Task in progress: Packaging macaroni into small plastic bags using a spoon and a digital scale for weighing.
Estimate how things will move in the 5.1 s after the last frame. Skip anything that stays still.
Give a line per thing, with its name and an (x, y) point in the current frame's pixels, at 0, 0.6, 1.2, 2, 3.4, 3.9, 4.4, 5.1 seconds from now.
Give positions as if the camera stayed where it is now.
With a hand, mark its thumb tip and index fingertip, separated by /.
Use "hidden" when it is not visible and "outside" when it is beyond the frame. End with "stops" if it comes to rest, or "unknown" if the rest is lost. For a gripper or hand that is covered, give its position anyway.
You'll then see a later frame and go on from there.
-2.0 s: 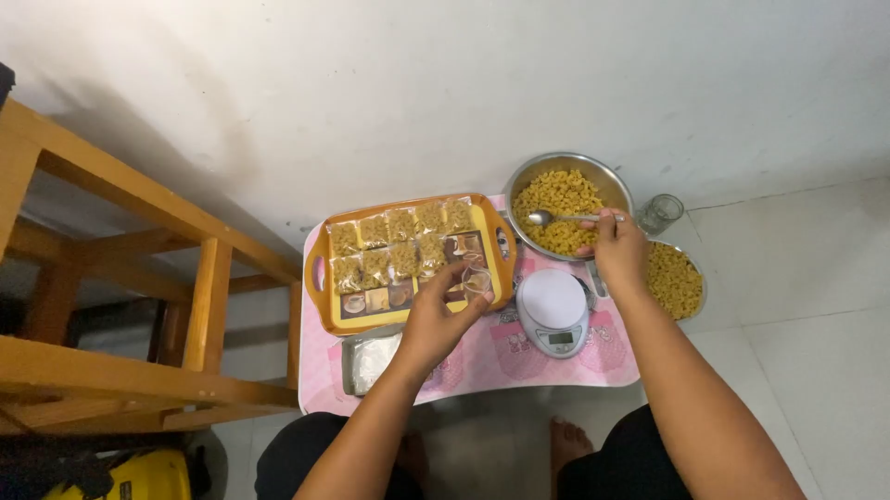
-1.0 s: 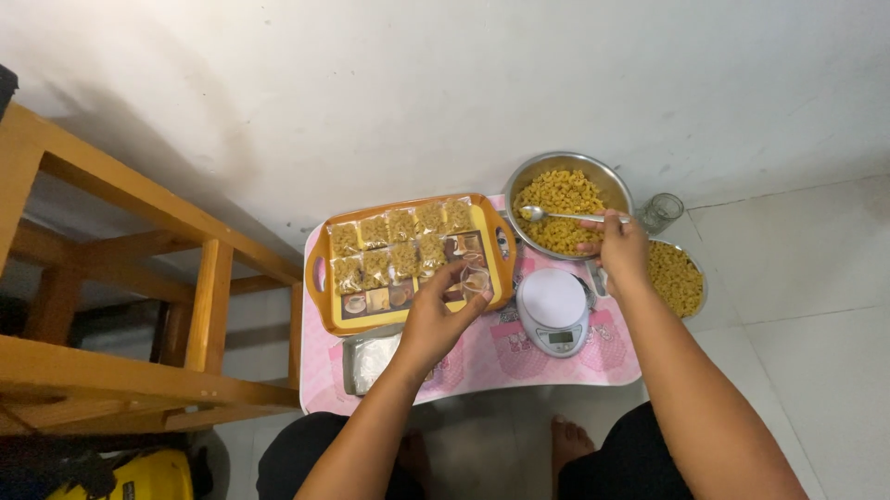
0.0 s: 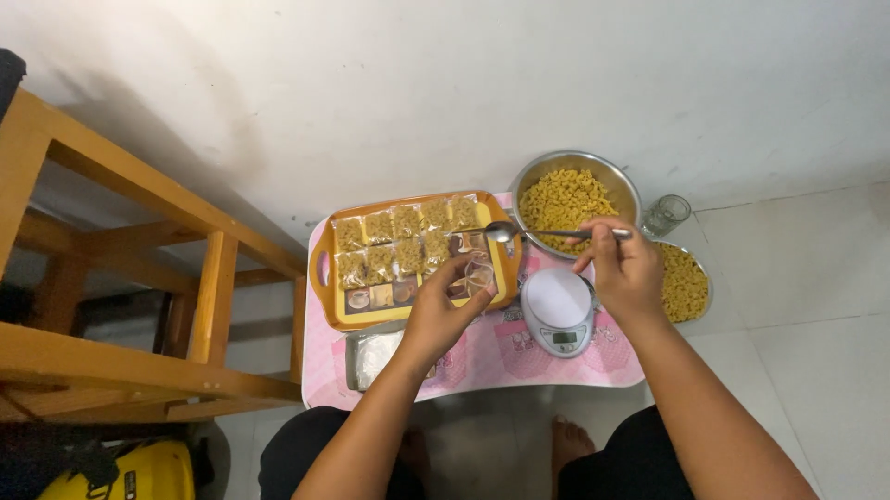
long metal spoon: (556, 233) (576, 221) (584, 222) (574, 218) (587, 223) (593, 214) (540, 250) (590, 216)
right hand: (602, 225)/(581, 228) (607, 217)/(595, 219) (626, 216)/(612, 220) (627, 210)/(609, 212) (628, 217)/(614, 221) (638, 207)/(620, 212) (583, 231)/(566, 239) (621, 214)/(608, 216)

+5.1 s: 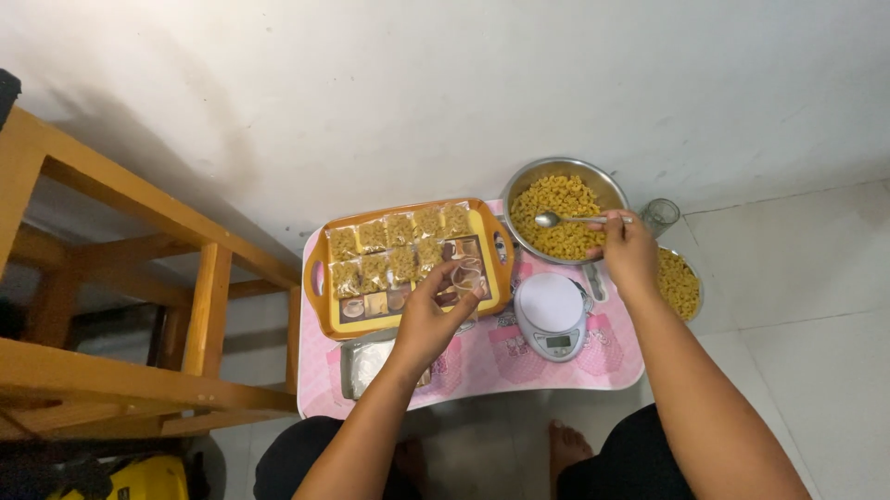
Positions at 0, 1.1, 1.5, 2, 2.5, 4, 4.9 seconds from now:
long metal spoon: (581, 219) (578, 219) (540, 250) (576, 216) (567, 225) (554, 233) (573, 229)
right hand: (612, 217)/(599, 219) (624, 211)/(608, 214) (582, 232)/(565, 241) (611, 215)/(597, 214) (602, 220)/(590, 223) (603, 227)/(581, 229) (612, 221)/(598, 226)

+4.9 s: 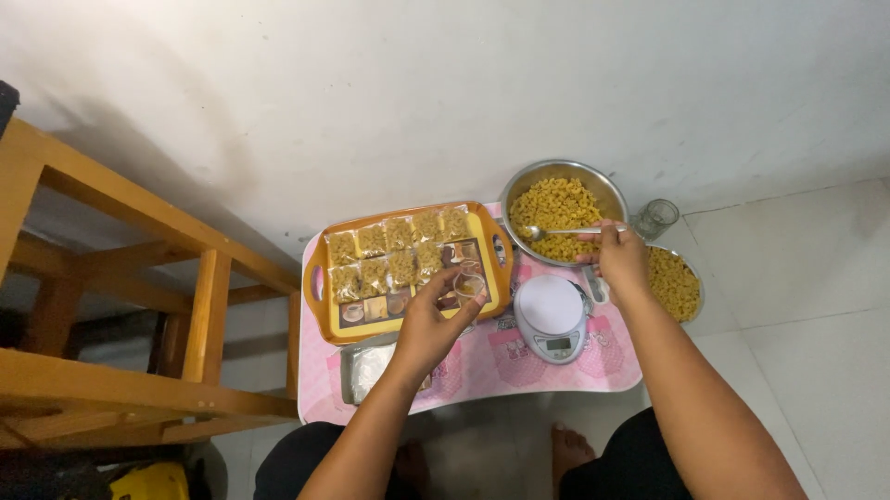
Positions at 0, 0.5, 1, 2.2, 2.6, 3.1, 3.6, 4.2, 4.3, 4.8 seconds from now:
long metal spoon: (572, 231) (575, 226) (541, 247) (569, 232) (574, 229) (564, 230) (542, 244) (561, 228) stops
right hand: (610, 222)/(596, 227) (621, 218)/(606, 222) (588, 229)/(570, 236) (602, 224)/(588, 230) (616, 222)/(601, 226) (611, 217)/(592, 220) (585, 237)/(566, 238) (592, 225)/(579, 227) (599, 224)/(583, 224) (600, 226)/(589, 228)

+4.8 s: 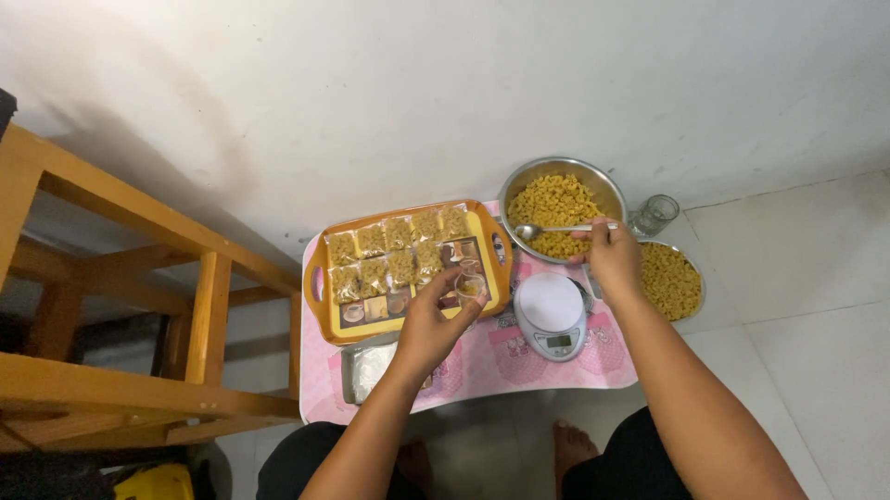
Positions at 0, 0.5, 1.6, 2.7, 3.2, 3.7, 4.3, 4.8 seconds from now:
long metal spoon: (563, 229) (562, 229) (591, 199) (566, 220) stops
small clear zip bag: (470, 287) (470, 288) (467, 290) (534, 293) (546, 300) stops
left hand: (487, 302)/(463, 270) (487, 301)/(464, 270) (459, 285)/(458, 256) (520, 268)/(529, 239) (533, 290)/(532, 284) (519, 280)/(518, 269) (502, 272)/(499, 263) (504, 274)/(499, 262)
right hand: (600, 223)/(589, 224) (605, 223)/(591, 225) (639, 194)/(621, 197) (542, 285)/(543, 281) (559, 281)/(560, 283) (564, 278)/(563, 278) (597, 268)/(600, 271) (599, 268)/(603, 270)

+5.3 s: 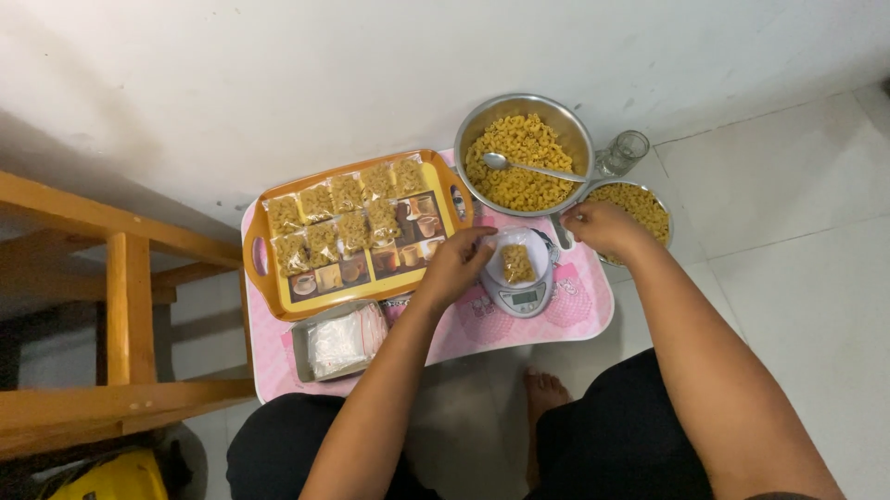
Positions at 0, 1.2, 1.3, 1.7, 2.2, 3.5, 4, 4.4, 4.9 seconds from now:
small clear zip bag: (515, 260) (450, 258) (445, 258) (449, 273) (455, 283) (457, 282) (459, 283) (456, 280) (457, 270)
left hand: (491, 248)/(495, 233) (448, 259)/(437, 239) (442, 258)/(433, 242) (447, 271)/(437, 252) (451, 270)/(450, 259) (453, 274)/(452, 264) (451, 272)/(451, 268) (447, 271)/(456, 266) (469, 286)/(462, 260)
right hand: (568, 219)/(570, 221) (455, 252)/(457, 240) (452, 258)/(456, 238) (450, 270)/(456, 243) (461, 269)/(462, 254) (463, 271)/(464, 258) (466, 272)/(463, 262) (470, 266)/(471, 260) (470, 259)/(471, 236)

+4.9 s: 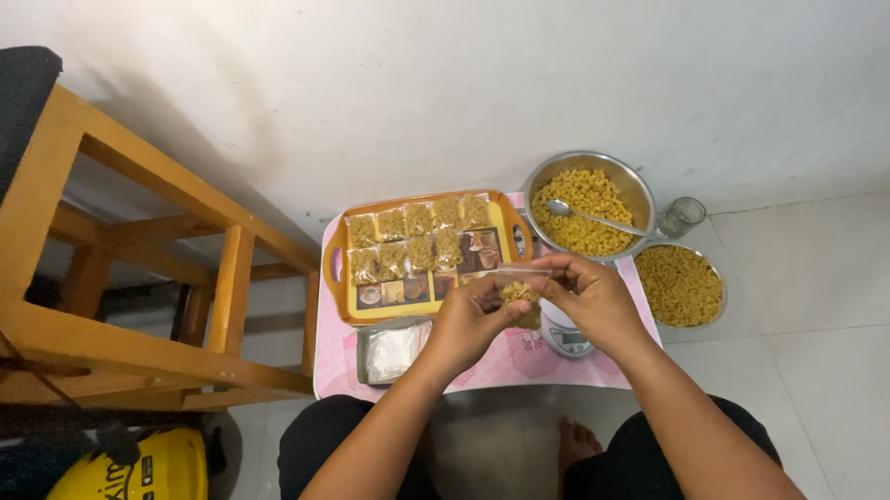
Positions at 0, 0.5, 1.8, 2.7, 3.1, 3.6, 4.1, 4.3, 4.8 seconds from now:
small clear zip bag: (521, 294) (522, 289) (524, 296) (519, 298) (522, 305) (528, 304) (522, 278) (522, 273) (514, 292)
left hand: (533, 309)/(528, 285) (541, 319)/(527, 294) (517, 293)/(518, 291) (523, 302)/(497, 245) (507, 290)/(514, 280) (508, 289)/(511, 284) (504, 268)/(507, 263) (503, 258)/(503, 251) (470, 272)/(473, 263)
right hand: (534, 286)/(536, 266) (525, 300)/(531, 262) (527, 305)/(529, 267) (531, 294)/(529, 265) (536, 285)/(530, 283) (545, 283)/(538, 281) (537, 255)/(532, 251) (541, 246)/(534, 248) (528, 273)/(524, 273)

